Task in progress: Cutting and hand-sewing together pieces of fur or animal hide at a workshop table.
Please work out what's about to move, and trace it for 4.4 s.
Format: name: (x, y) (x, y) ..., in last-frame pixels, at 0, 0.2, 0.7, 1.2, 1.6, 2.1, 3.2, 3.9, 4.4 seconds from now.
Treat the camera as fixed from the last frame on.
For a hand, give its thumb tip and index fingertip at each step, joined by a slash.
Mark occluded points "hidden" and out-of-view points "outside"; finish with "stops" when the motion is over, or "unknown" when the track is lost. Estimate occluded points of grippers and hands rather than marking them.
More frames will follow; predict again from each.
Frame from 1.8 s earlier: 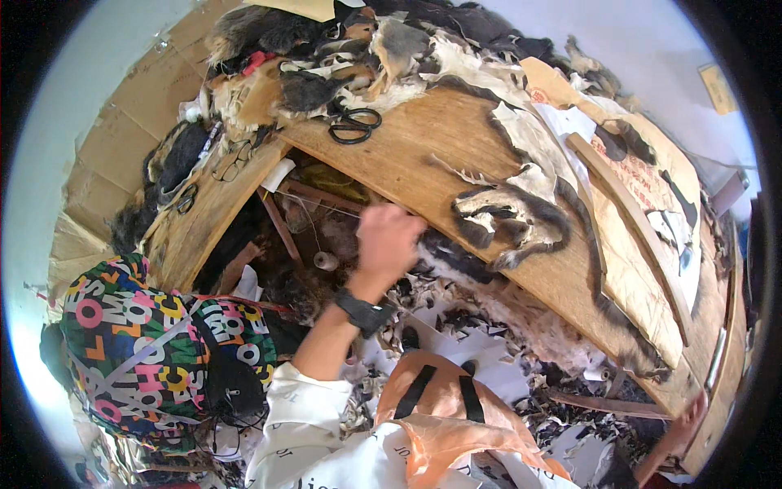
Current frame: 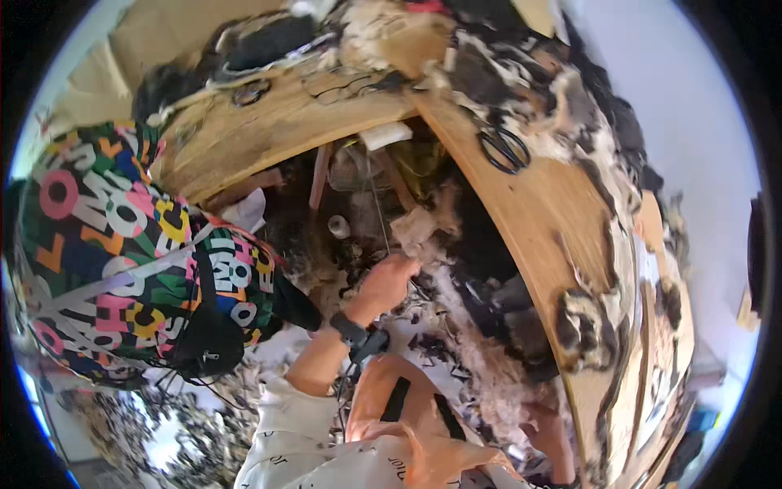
white sewing thread: (380, 214) (375, 227) (375, 191) (366, 187) (406, 204) (320, 173) (347, 203) (362, 210) (381, 234)
left hand: (403, 276)/(410, 270) (397, 292)/(404, 284) (365, 260)/(367, 252) (319, 188)/(317, 188) (326, 239)/(326, 238) (274, 193)/(276, 196) (329, 223)/(331, 227) (350, 251)/(351, 253) (324, 226)/(327, 218)
right hand: (525, 419)/(525, 407) (463, 284)/(459, 272) (399, 203)/(395, 209) (378, 205)/(376, 215) (403, 206)/(401, 215) (412, 210)/(411, 216) (401, 256)/(395, 255) (391, 225)/(388, 228) (403, 321)/(398, 317)

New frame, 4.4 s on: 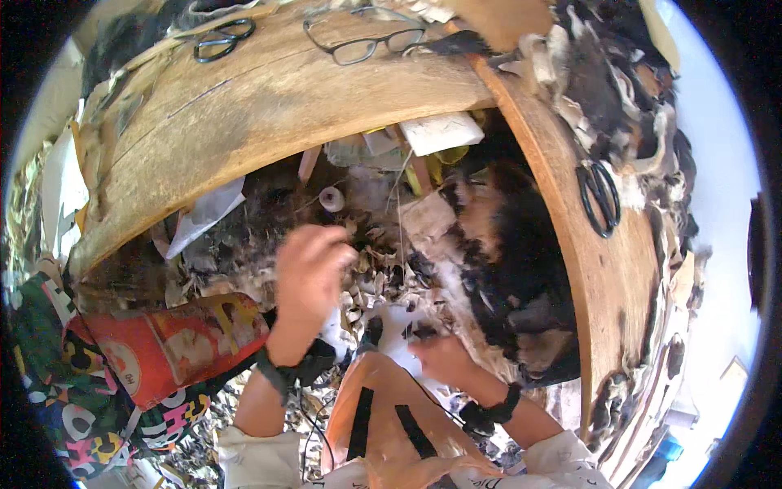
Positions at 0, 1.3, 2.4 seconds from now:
white sewing thread: (401, 244) (556, 458) (508, 404)
left hand: (337, 265)/(343, 255) (554, 353)/(545, 350) (523, 437)/(518, 427)
right hand: (422, 358)/(417, 352) outside (505, 452)/(493, 440)

